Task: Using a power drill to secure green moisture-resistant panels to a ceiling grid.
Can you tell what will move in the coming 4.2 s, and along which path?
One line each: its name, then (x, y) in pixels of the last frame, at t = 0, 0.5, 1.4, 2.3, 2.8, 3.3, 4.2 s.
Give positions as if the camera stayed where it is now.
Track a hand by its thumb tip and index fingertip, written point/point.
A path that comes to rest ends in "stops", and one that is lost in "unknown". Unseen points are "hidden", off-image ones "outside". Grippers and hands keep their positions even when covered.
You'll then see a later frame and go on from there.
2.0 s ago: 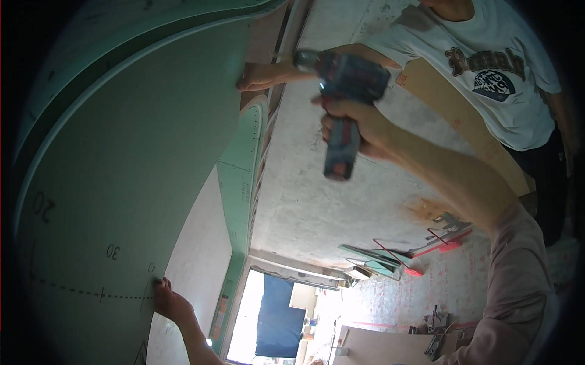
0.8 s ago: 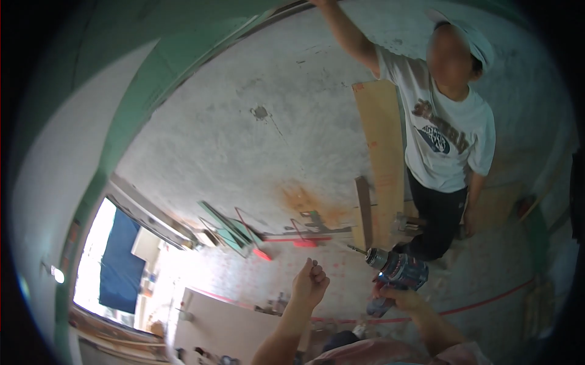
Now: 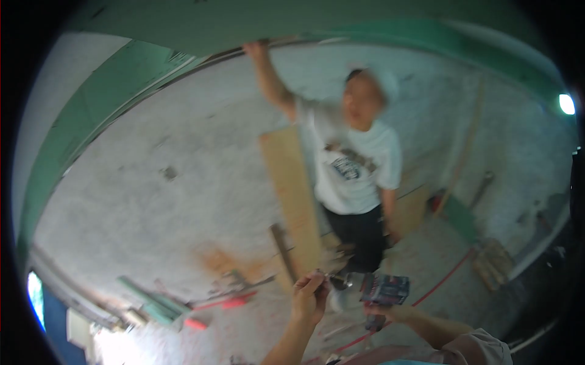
cordless power drill: (380, 289) (418, 282) (439, 298) (417, 293) (417, 290) (415, 278) (422, 291)
handful of drywall screws: (320, 281) (327, 286) (356, 306) (352, 294) (345, 291) (337, 288) hidden
left hand: (318, 275)/(317, 279) (372, 217)/(368, 230) (377, 335)/(394, 278) (386, 311)/(374, 255) (377, 319)/(365, 241) (382, 317)/(354, 247) (357, 278)/(362, 283)
right hand: (367, 311)/(364, 304) (397, 288)/(403, 279) (413, 270)/(478, 269) (371, 278)/(433, 298) (349, 263)/(402, 266) (381, 261)/(453, 268) (422, 288)/(435, 277)

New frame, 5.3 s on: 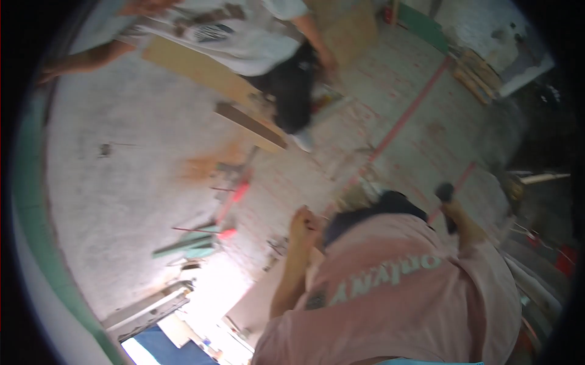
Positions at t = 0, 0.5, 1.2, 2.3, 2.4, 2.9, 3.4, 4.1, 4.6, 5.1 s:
cordless power drill: (445, 194) (445, 226) (468, 180) (484, 173) (484, 189) (459, 299) (503, 203) (516, 261) (463, 322) (530, 218)
left hand: (305, 207)/(302, 217) (322, 214)/(322, 211) (332, 234)/(338, 243) (330, 282)/(333, 287) (333, 278)/(336, 283) (303, 220)/(304, 228) (344, 295)/(346, 301) (327, 263)/(329, 270) (378, 196)/(370, 204) (358, 317)/(358, 324)
right hand: (442, 207)/(444, 204) (443, 228)/(445, 225) (468, 192)/(470, 187) (479, 185)/(483, 183) (479, 201)/(484, 196) (451, 306)/(453, 305) (501, 214)/(505, 212) (507, 270)/(508, 271) (452, 326)/(452, 328) (524, 227)/(526, 228)

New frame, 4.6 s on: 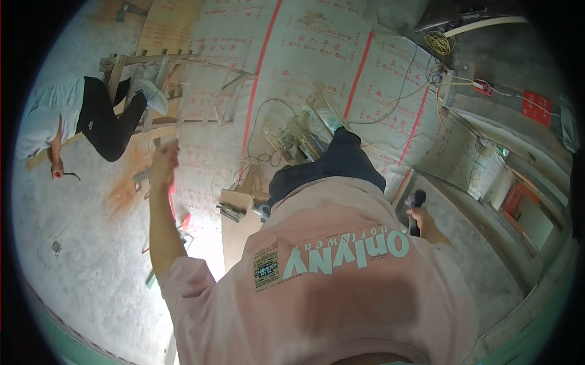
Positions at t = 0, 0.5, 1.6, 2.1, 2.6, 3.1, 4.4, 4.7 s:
cordless power drill: (418, 202) (444, 54) (431, 132) (390, 88) (392, 145) (424, 125) (430, 118) (425, 139)
left hand: (174, 141)/(176, 151) (270, 248)/(274, 256) (223, 187)/(227, 197) (368, 102)/(375, 111) (368, 104)/(365, 116) (376, 101)/(379, 113) (358, 72)/(358, 65) (336, 116)/(339, 117)
right hand: (407, 211)/(408, 212) (441, 66)/(446, 67) (434, 148)/(436, 147) (389, 107)/(391, 95) (393, 159)/(394, 140) (427, 141)/(426, 124) (432, 135)/(427, 124) (437, 148)/(428, 140)

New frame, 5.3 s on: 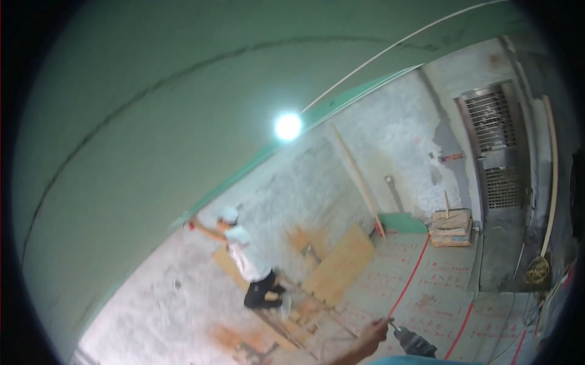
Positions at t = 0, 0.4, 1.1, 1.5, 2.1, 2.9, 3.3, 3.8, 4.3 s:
cordless power drill: (415, 344) (420, 344) outside outside outside outside outside (245, 364) outside
handful of drywall screws: hidden (375, 328) hidden hidden hidden hidden hidden hidden (393, 347)
drywall screw: hidden (378, 334) (175, 291) (117, 244) (85, 237) (84, 228) (76, 228) stops
left hand: (387, 316)/(392, 322) (366, 327)/(378, 325) outside/(327, 351) outside/(286, 346) outside/(261, 360) outside/(243, 353) outside/(244, 354) outside/(249, 337) (391, 343)/(390, 346)
right hand: (404, 352)/(405, 350) (412, 355)/(413, 349) (352, 347)/(352, 323) (320, 348)/(317, 328) (304, 348)/(294, 339) (306, 339)/(301, 334) (304, 341)/(299, 337) (324, 342)/(301, 330) (327, 341)/(314, 342)

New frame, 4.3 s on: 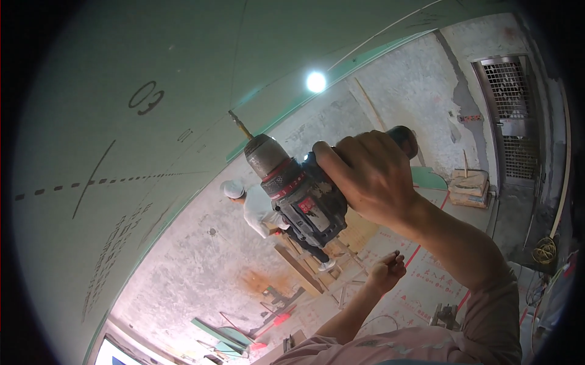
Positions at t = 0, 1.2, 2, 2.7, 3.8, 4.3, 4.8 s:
cordless power drill: (297, 192) (414, 243) (491, 209) (497, 185) (493, 155) (493, 161) (502, 290)
handful of drywall screws: (398, 257) hidden hidden hidden hidden hidden (481, 256)
drywall screw: hidden (373, 161) outside outside outside outside hidden
left hand: (396, 254)/(395, 255) (361, 150)/(374, 165) (471, 318)/(463, 165) (484, 309)/(464, 146) (468, 300)/(478, 124) (458, 285)/(481, 136) (482, 247)/(487, 247)
right hand: (341, 167)/(334, 155) (424, 238)/(426, 218) (521, 186)/(538, 153) (522, 166)/(532, 140) (536, 154)/(547, 128) (550, 161)/(558, 125) (488, 300)/(500, 286)

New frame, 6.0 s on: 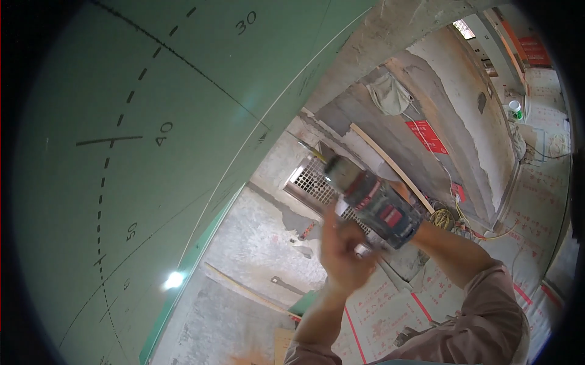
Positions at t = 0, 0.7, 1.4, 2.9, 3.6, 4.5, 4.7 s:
cordless power drill: (377, 204) (342, 180) (343, 170) (337, 161) (403, 290) (430, 323) (430, 311)
handful of drywall screws: (364, 248) hidden hidden (396, 308) (378, 312) (396, 337) (397, 330)
drywall screw: (292, 136) (236, 95) (245, 88) (238, 88) hidden hidden hidden
left hand: (387, 240)/(337, 197) (357, 223)/(338, 187) (360, 220)/(338, 177) (392, 311)/(395, 303) (375, 310)/(375, 311) (391, 328)/(395, 334) (393, 322)/(396, 327)
right hand: (362, 214)/(361, 195) (344, 190)/(322, 181) (333, 182)/(321, 172) (332, 158)/(321, 128) (411, 305)/(407, 287) (437, 332)/(435, 317) (441, 316)/(437, 306)

